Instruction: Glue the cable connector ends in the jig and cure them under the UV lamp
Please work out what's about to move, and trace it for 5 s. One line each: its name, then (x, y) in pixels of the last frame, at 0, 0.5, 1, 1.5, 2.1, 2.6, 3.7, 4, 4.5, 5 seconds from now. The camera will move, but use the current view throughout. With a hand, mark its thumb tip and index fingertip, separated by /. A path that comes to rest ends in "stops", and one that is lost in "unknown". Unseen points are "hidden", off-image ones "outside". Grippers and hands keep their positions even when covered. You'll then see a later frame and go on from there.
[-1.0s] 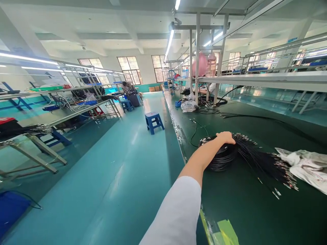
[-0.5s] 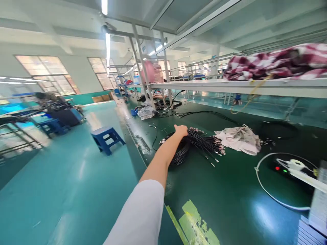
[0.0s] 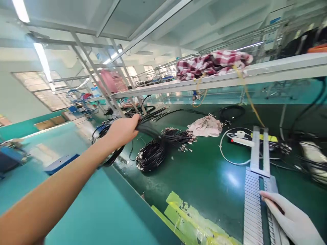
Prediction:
small bundle of black cables with metal connectors: (117, 133) (210, 185) (199, 173) (205, 166) (200, 156) (204, 156) (214, 156) (215, 156) (211, 157) (215, 158)
left hand: (136, 128)/(138, 121) (225, 195)/(228, 189) (226, 169)/(219, 163) (236, 162)/(235, 165) (234, 175)/(228, 175) (236, 184)/(240, 176) (246, 168)/(252, 170) (247, 168)/(254, 170) (243, 172)/(250, 172) (244, 180)/(242, 180)
right hand: (267, 202)/(262, 195) outside/(321, 207) outside (229, 209)/(224, 195) (270, 184)/(264, 180) (290, 186)/(284, 182) (281, 174)/(276, 170) stops

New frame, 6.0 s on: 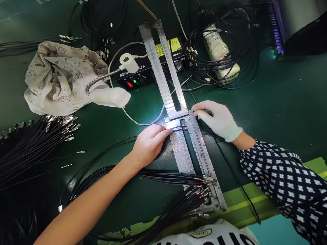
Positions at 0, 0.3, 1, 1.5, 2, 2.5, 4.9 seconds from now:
small bundle of black cables with metal connectors: (97, 174) (97, 174) (91, 189) (96, 177) (98, 172) (100, 171) (121, 191)
left hand: (165, 136)/(173, 132) (160, 139)/(171, 133) (176, 165)/(178, 166) (164, 143)/(173, 137) (160, 140)/(171, 136) (161, 140)/(172, 135) (168, 171)/(168, 164)
right hand: (199, 112)/(192, 110) (199, 112)/(192, 110) (200, 113)/(193, 111) (200, 112)/(193, 110) (200, 112)/(193, 111) (200, 112)/(193, 111) (217, 127)/(210, 126)

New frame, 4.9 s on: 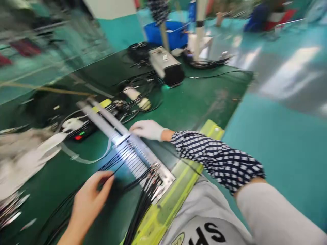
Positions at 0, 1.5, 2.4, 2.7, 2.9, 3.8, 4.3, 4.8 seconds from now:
small bundle of black cables with metal connectors: (69, 208) (48, 206) (51, 203) (49, 210) (41, 220) (42, 221) (43, 213) (46, 210)
left hand: (115, 178)/(117, 175) (118, 160)/(119, 158) (116, 161)/(122, 156) (116, 166)/(123, 157) (121, 172)/(123, 164) (115, 172)/(118, 169) (115, 166)/(123, 159) (116, 165)/(124, 157)
right hand: (135, 133)/(132, 134) (129, 130)/(126, 132) (129, 130)/(125, 132) (129, 130)/(125, 132) (132, 133)/(128, 133) (135, 136)/(131, 137) stops

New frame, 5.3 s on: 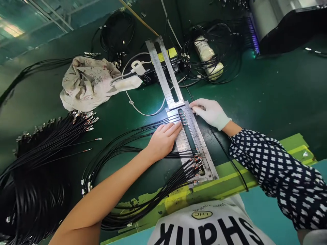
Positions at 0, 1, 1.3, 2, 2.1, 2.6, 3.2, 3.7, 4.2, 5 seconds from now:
small bundle of black cables with metal connectors: (112, 148) (112, 150) (116, 144) (120, 141) (121, 142) (112, 151) (99, 165) (103, 164) (115, 147) (122, 140)
left hand: (174, 136)/(183, 128) (179, 138)/(182, 136) (171, 134)/(177, 130) (172, 133)/(178, 130) (172, 134)/(177, 131) (172, 138)/(179, 131) (178, 140)/(186, 132) (178, 158)/(177, 160) (183, 146)/(183, 141) (173, 144)/(174, 138)
right hand: (195, 109)/(190, 108) (198, 113)/(193, 112) (197, 113)/(192, 112) (197, 112)/(192, 112) (198, 113)/(192, 112) (197, 113)/(192, 112) (199, 116)/(193, 114) (201, 119)/(196, 116) (200, 117)/(195, 116) (195, 133)/(196, 134)

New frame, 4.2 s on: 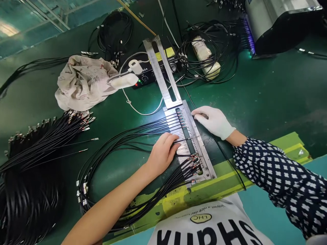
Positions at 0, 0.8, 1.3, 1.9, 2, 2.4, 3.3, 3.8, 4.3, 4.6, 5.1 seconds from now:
small bundle of black cables with metal connectors: (110, 146) (117, 139) (117, 138) (122, 133) (123, 133) (113, 143) (110, 145) (117, 137) (123, 133) (121, 135) (112, 147)
left hand: (180, 145)/(180, 139) (170, 143)/(171, 136) (170, 136)/(173, 134) (170, 135)/(176, 131) (167, 136)/(175, 131) (172, 138)/(180, 130) (169, 145)/(171, 143) (165, 141)/(175, 135) (167, 141)/(176, 134) (167, 144)/(174, 135) (172, 151)/(177, 147)
right hand: (197, 116)/(192, 114) (192, 131)/(193, 132) (196, 117)/(192, 115) (195, 117)/(191, 117) (195, 117)/(191, 117) (195, 116)/(192, 118) (198, 121)/(195, 122) stops

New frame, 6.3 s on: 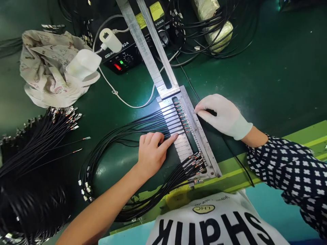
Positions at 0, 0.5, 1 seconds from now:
small bundle of black cables with metal connectors: (107, 140) (80, 184) (60, 163)
left hand: (166, 143)/(176, 136) (168, 198)/(162, 182) (139, 186)/(137, 178)
right hand: (199, 111)/(195, 114) (207, 126)/(202, 121) (210, 128)/(206, 122)

